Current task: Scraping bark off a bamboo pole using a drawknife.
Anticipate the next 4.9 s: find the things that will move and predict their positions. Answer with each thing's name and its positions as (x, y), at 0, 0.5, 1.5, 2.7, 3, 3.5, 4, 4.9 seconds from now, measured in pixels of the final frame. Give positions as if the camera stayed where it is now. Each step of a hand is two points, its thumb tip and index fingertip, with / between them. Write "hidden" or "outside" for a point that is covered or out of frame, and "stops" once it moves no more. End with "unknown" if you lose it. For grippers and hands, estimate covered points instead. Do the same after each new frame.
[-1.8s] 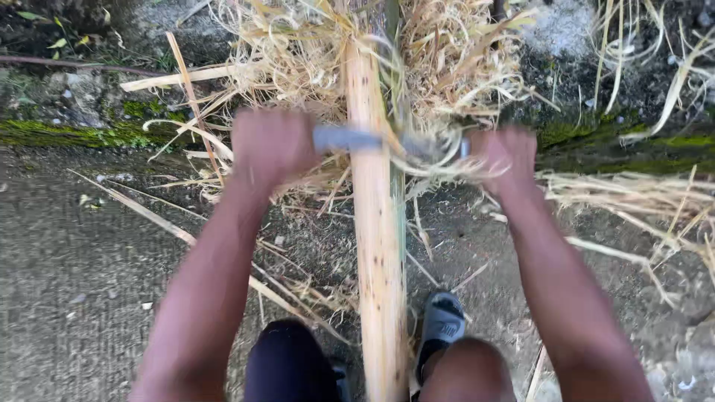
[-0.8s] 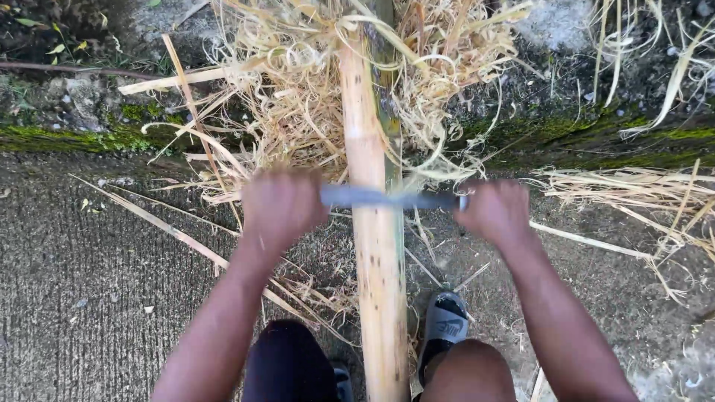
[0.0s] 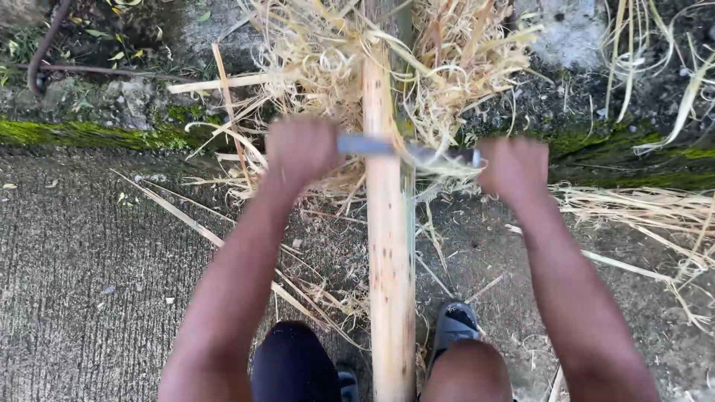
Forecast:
metal drawknife: (404, 151) (399, 124) (397, 60) (397, 140) (408, 314) (399, 152) (404, 266) (402, 99)
left hand: (333, 143)/(321, 149) (336, 103)/(312, 126) (328, 59)/(314, 74) (331, 133)/(322, 138) (332, 306)/(330, 314) (321, 152)/(319, 156) (336, 257)/(327, 267) (327, 105)/(319, 109)
right hand: (458, 160)/(486, 165) (482, 136)/(480, 143) (483, 70)/(485, 64) (474, 152)/(478, 163) (472, 303)/(479, 304) (463, 157)/(482, 162) (470, 268)/(479, 262) (478, 98)/(488, 108)

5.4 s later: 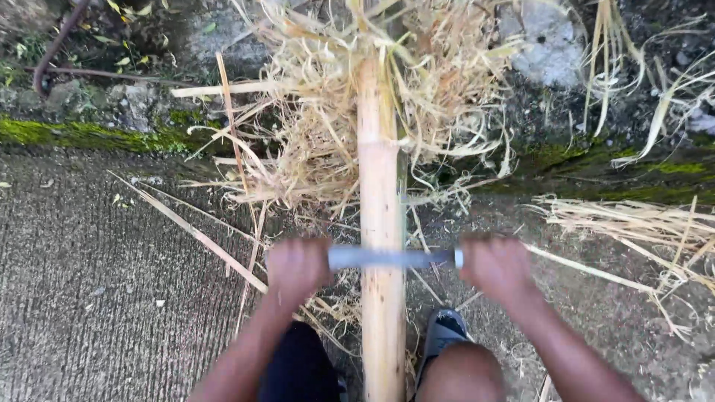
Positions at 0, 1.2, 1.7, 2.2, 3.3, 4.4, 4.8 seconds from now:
metal drawknife: (394, 258) (399, 319) (394, 106) (401, 322) (400, 155) (389, 210) (393, 307)
left hand: (329, 256)/(322, 256) (332, 316)/(327, 322) (338, 82)/(323, 86) (344, 320)/(331, 318) (333, 169)/(325, 163) (327, 210)/(316, 214) (336, 302)/(319, 306)
right hand: (479, 250)/(478, 255) (456, 298)/(457, 296) (465, 130)/(474, 133) (475, 301)/(476, 303) (464, 154)/(485, 158) (461, 211)/(471, 221) (455, 295)/(458, 297)

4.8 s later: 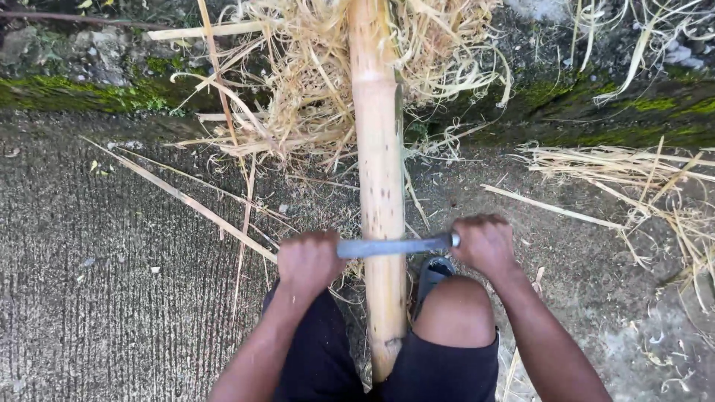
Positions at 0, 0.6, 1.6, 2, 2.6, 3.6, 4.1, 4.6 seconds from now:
metal drawknife: (397, 246) (386, 100) (387, 213) (388, 163) (395, 271) (391, 118) (394, 203) (374, 137)
left hand: (341, 245)/(325, 250) (319, 101)/(313, 107) (325, 213)/(319, 213) (322, 169)/(317, 171) (335, 272)/(331, 263) (328, 120)/(318, 114) (329, 194)/(322, 199) (308, 138)/(300, 137)
right hand: (455, 231)/(458, 233) (460, 102)/(461, 104) (453, 205)/(463, 211) (458, 158)/(469, 169) (458, 241)/(461, 249) (465, 109)/(474, 120) (457, 194)/(463, 200) (447, 128)/(454, 138)

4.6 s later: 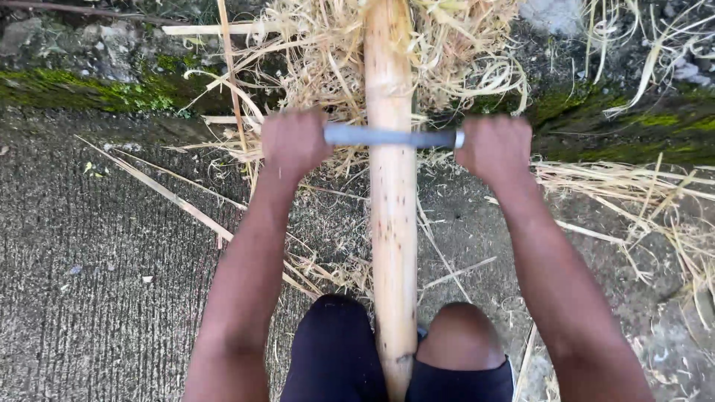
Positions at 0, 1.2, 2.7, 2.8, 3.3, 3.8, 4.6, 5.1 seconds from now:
metal drawknife: (393, 137) (405, 266) (399, 157) (395, 104) (396, 151) (412, 11) (394, 244) (398, 204)
left hand: (324, 137)/(316, 135) (341, 246)/(331, 253) (326, 145)/(319, 152) (328, 99)/(318, 104) (325, 158)/(315, 158) outside (328, 223)/(319, 227) (331, 178)/(324, 182)
right hand: (469, 131)/(475, 141) (463, 249)/(472, 252) (469, 147)/(478, 153) (471, 96)/(481, 107) (466, 142)/(478, 130) (492, 19)/(496, 11) (458, 244)/(459, 245) (456, 213)/(462, 220)

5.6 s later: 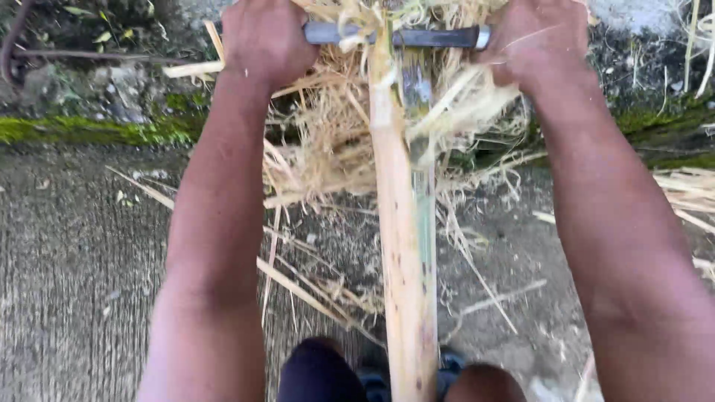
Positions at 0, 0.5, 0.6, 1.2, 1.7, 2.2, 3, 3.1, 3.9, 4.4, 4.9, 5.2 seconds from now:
metal drawknife: (395, 36) (405, 196) (410, 266) (423, 311) (404, 220) (417, 157) (407, 239) (411, 215) (422, 39) (393, 149) (395, 313) (394, 262)
left hand: (303, 29)/(298, 11) (325, 185)/(317, 187) (334, 248)/(324, 254) (346, 296)/(338, 303) (324, 211)/(318, 213) (334, 155)/(318, 161) (322, 238)/(315, 239) (331, 209)/(322, 208) (333, 78)/(329, 70) (316, 154)/(304, 141) (331, 306)/(313, 299) (319, 264)/(312, 256)
right hand: (483, 63)/(497, 38) (486, 191)/(505, 207) (488, 256)/(505, 272) (486, 316)/(491, 312) (481, 230)/(487, 234) (481, 185)/(502, 184) (493, 229)/(494, 239) (499, 196)/(505, 212) (484, 60)/(498, 41) (489, 128)/(503, 146) (474, 311)/(479, 315) (469, 252)/(483, 269)

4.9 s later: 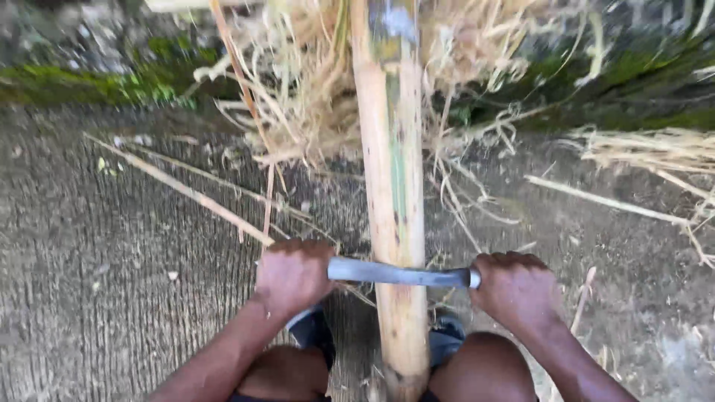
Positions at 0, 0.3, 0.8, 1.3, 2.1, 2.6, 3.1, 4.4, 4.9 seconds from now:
metal drawknife: (402, 275) (401, 224) (400, 111) (403, 234) (396, 73) (405, 233) (402, 167) (400, 165) (398, 125)
left hand: (337, 271)/(318, 264) (324, 228)/(316, 221) (315, 114)/(299, 102) (326, 228)/(317, 227) (323, 78)/(295, 90) (327, 222)/(319, 221) (315, 172)/(310, 173) (329, 186)/(316, 165) (318, 138)/(314, 131)
right hand: (480, 270)/(486, 274) (475, 211)/(490, 227) (485, 107)/(496, 115) (490, 209)/(496, 225) (471, 74)/(498, 89) (486, 225)/(495, 237) (477, 158)/(489, 161) (489, 144)/(505, 161) (482, 105)/(492, 118)

